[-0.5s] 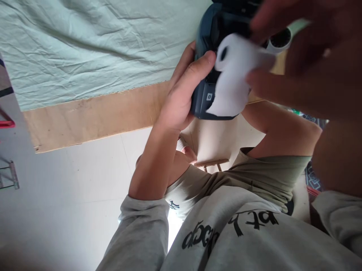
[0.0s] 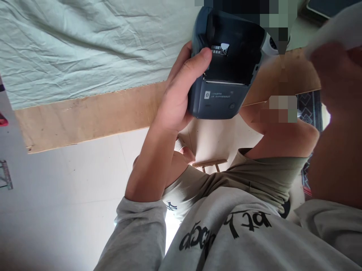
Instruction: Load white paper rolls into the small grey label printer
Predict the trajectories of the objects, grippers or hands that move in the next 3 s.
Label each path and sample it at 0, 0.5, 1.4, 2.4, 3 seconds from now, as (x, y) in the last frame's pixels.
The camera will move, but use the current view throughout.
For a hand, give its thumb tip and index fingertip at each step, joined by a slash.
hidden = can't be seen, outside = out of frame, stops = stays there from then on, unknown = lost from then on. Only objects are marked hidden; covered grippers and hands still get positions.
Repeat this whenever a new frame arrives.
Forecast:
small grey label printer: (226, 64) (228, 62) (226, 68) (226, 65) (220, 69)
white paper roll with wide black core: (273, 45) (273, 45) (278, 68) (306, 52) (247, 35)

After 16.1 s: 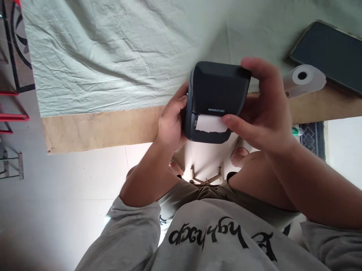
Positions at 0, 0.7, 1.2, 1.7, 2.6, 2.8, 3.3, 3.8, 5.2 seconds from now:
white paper roll with narrow core: (301, 80) (301, 80) (301, 80) (301, 80) (301, 80) (300, 84) (304, 85) (296, 85) (231, 96)
white paper roll with wide black core: hidden (215, 108) (222, 114) (273, 91) (251, 93) stops
left hand: (187, 96)/(202, 86) (197, 103)/(207, 82) (197, 102)/(205, 85) (193, 99)/(201, 84) (194, 101)/(203, 86) (196, 101)/(205, 87) (197, 100)/(205, 88) (196, 101)/(207, 85) (205, 109)/(200, 82)
right hand: (227, 120)/(249, 63) (223, 102)/(220, 95) (236, 119)/(235, 80) (253, 104)/(261, 86) (290, 96)/(322, 63) (280, 97)/(303, 67) (289, 98)/(301, 61) (287, 97)/(293, 66) (230, 100)/(229, 81)

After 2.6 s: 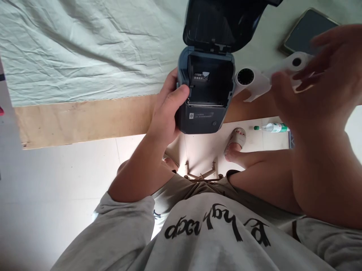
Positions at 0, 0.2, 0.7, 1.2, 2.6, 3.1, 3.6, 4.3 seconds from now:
white paper roll with narrow core: (294, 66) (290, 64) (290, 67) (284, 67) (221, 70) (210, 94) hidden hidden
left hand: (184, 84)/(194, 68) (187, 83)/(196, 69) (188, 82)/(197, 70) (187, 84)/(199, 67) (196, 93)/(192, 64) (201, 107)/(190, 52) (203, 115)/(192, 61) (189, 99)/(192, 71)
right hand: (283, 83)/(314, 49) (273, 85)/(296, 54) (281, 86)/(294, 47) (280, 85)/(286, 52) (223, 84)/(222, 65) (246, 105)/(243, 77) (264, 88)/(260, 91) (215, 111)/(229, 121)

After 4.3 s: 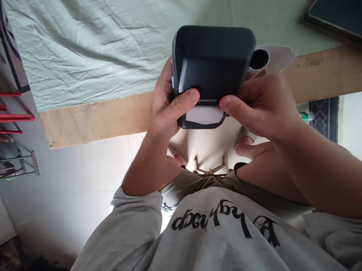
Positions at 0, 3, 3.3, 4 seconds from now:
left hand: (194, 91)/(197, 59) (181, 73)/(193, 63) stops

